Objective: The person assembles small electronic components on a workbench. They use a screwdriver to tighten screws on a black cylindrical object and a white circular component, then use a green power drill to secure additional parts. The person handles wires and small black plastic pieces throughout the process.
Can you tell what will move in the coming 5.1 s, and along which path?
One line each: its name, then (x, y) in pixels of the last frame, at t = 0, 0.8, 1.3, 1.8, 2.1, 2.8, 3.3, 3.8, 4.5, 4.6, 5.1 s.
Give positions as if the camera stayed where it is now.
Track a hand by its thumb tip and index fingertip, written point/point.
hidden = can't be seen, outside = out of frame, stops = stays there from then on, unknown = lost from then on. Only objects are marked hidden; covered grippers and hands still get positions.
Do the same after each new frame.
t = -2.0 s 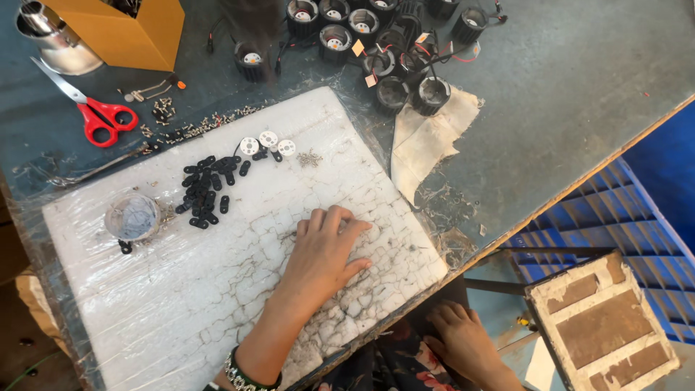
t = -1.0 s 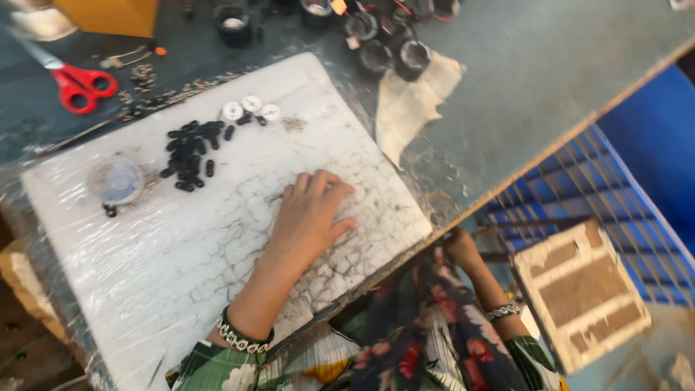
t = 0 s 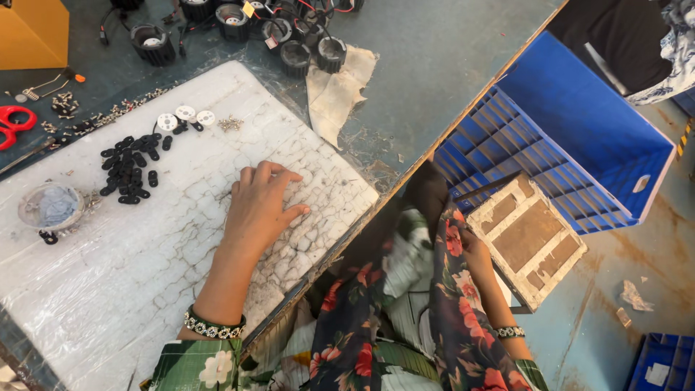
black cylindrical housing with wire: (330, 53) (330, 53) (330, 53) (330, 53) (330, 53) (330, 53) (330, 53) (361, 24) (264, 166) stops
left hand: (308, 212)/(298, 180) (283, 211)/(274, 180) (288, 213)/(280, 182) (299, 215)/(291, 185) (304, 214)/(295, 183) (308, 213)/(298, 180) (309, 211)/(299, 174) (310, 215)/(297, 179) (285, 204)/(265, 165) stops
right hand: (450, 242)/(451, 234) (472, 253)/(471, 252) (473, 248)/(469, 246) (431, 210)/(426, 206) (381, 224)/(382, 213) (387, 250)/(380, 235) (371, 95)/(373, 76) (368, 32)/(371, 25) (271, 216)/(265, 152) (289, 218)/(279, 159) (405, 284)/(395, 278)

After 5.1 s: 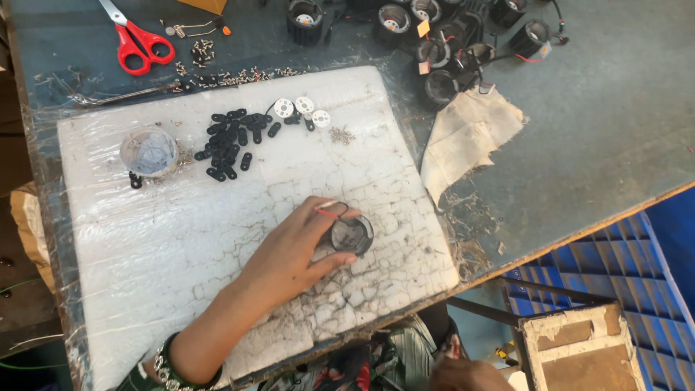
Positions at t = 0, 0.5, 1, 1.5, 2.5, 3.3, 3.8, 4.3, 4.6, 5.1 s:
black cylindrical housing with wire: (351, 234) (348, 239) (350, 233) (349, 246) (349, 248) (333, 248) (353, 287) (358, 292) (359, 282) (363, 279)
left hand: (355, 262)/(356, 214) (352, 270)/(351, 215) (356, 260)/(352, 218) (359, 274)/(356, 223) (355, 277)/(356, 225) (339, 263)/(350, 233) (355, 287)/(374, 277) (360, 318)/(380, 279) (358, 323)/(376, 250) (361, 301)/(377, 246)
right hand: (440, 378)/(432, 364) outside (379, 255)/(374, 226) (378, 264)/(370, 229) (375, 268)/(378, 256) (379, 294)/(378, 264) (365, 295)/(373, 251) (397, 271)/(395, 255) (394, 275)/(392, 265) (388, 276)/(389, 265)

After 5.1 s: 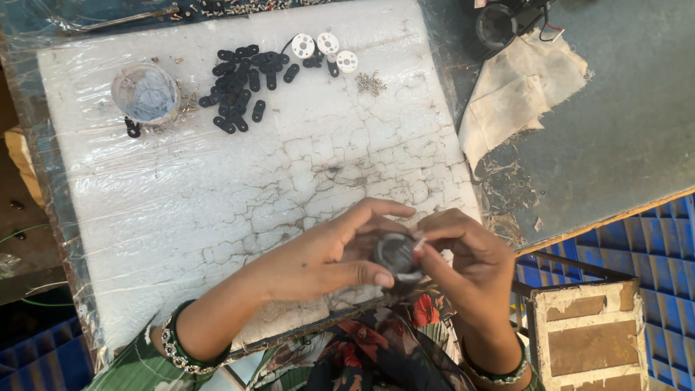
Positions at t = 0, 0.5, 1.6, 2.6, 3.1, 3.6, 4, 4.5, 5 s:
black cylindrical housing with wire: (399, 258) (395, 248) (397, 249) (380, 262) (386, 261) (383, 263) stops
white round disc with holes: (303, 46) (303, 46) (303, 46) (303, 46) (303, 46) (303, 46) (302, 42) (326, 173) (326, 167)
small black oval plastic piece: (312, 62) (312, 62) (312, 62) (312, 62) (312, 62) (312, 62) (312, 62) (340, 161) (339, 157)
left hand: (392, 281)/(411, 216) (381, 266)/(408, 225) (392, 256)/(394, 241) (383, 266)/(374, 249) (383, 269)/(375, 256) (340, 157)/(339, 144) (301, 41)/(292, 24) (319, 174)/(317, 163) (334, 170)/(335, 151)
right hand: (420, 249)/(424, 238) (411, 247)/(421, 242) (406, 252)/(415, 237) (387, 266)/(397, 248) (392, 266)/(399, 254) (399, 268)/(404, 257) stops

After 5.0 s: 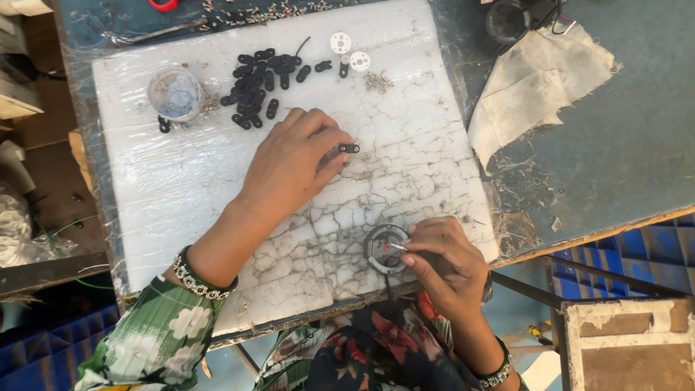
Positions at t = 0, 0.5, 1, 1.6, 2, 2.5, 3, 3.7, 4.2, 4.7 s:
white round disc with holes: (337, 157) (337, 152) (379, 200) (396, 228) (397, 229) (400, 235) (403, 256) stops
small black oval plastic piece: (349, 148) (314, 94) stops
left hand: (346, 160)/(348, 143) (332, 156)/(329, 130) (373, 205)/(374, 194) (392, 236)/(384, 223) (391, 236)/(385, 223) (394, 246)/(388, 229) (389, 263)/(393, 244) (387, 270)/(391, 250) (379, 262)/(389, 257) (384, 263)/(391, 256)
right hand: (401, 256)/(409, 246) (400, 256)/(410, 245) (410, 242)/(411, 234) (411, 242)/(407, 232) (410, 242)/(407, 232) (401, 249)/(409, 237) (408, 256)/(420, 253) (403, 264)/(413, 254) (403, 262)/(411, 256) (405, 262)/(409, 259)

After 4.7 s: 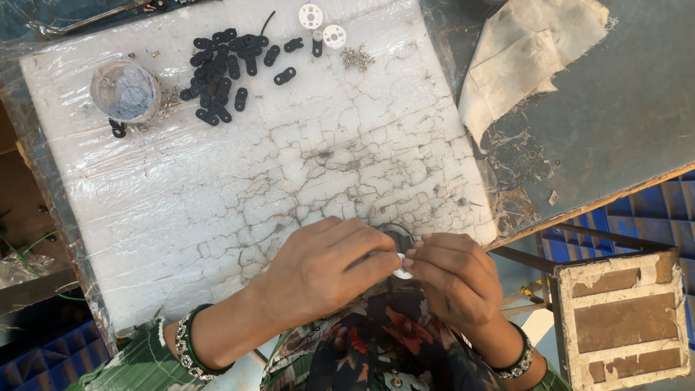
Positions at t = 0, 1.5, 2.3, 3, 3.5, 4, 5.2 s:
black cylindrical housing with wire: (393, 244) (393, 260) hidden hidden hidden hidden (360, 250)
white round disc with holes: (403, 267) hidden hidden hidden hidden hidden (376, 279)
thin flat paste applicator stick: hidden (123, 116) (96, 103) (114, 111) (143, 79) (165, 92) (433, 119)
left hand: (383, 270)/(391, 262) (394, 297)/(398, 288) (386, 281)/(396, 264) (391, 280)/(400, 253) (394, 278)/(399, 262) (385, 285)/(399, 270) (349, 286)/(360, 276)
right hand: (406, 262)/(411, 260) (254, 154)/(233, 141) (105, 86)/(100, 79) (129, 88)/(119, 88) (144, 46)/(146, 45) (160, 64)/(164, 62) (484, 95)/(481, 93)

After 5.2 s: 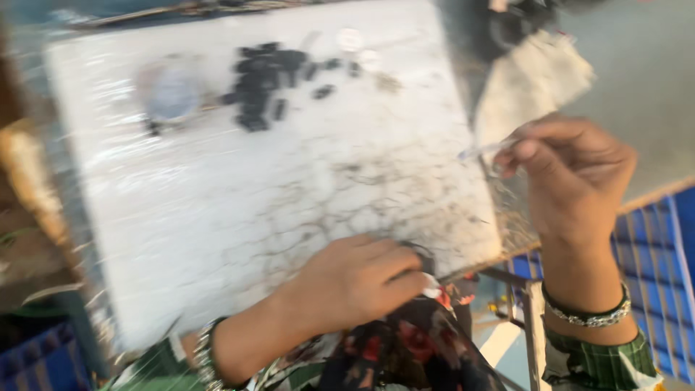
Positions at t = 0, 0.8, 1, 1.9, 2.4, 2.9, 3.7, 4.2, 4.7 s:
thin flat paste applicator stick: (486, 149) (467, 287) (456, 299) (450, 300) (443, 297) (438, 301) (452, 294) (441, 300) (437, 296)
left hand: (403, 295)/(416, 285) (411, 296)/(419, 287) (411, 298)/(417, 288) (410, 298)/(410, 293) (411, 301)/(409, 293) (415, 302)/(406, 293) (405, 299)/(409, 292) stops
right hand: (533, 134)/(531, 132) (496, 289)/(497, 283) (482, 300)/(485, 296) (478, 301)/(480, 295) (468, 301)/(473, 297) (470, 305)/(469, 310) (483, 296)/(485, 290) (470, 300)/(461, 292) (462, 297)/(456, 288)

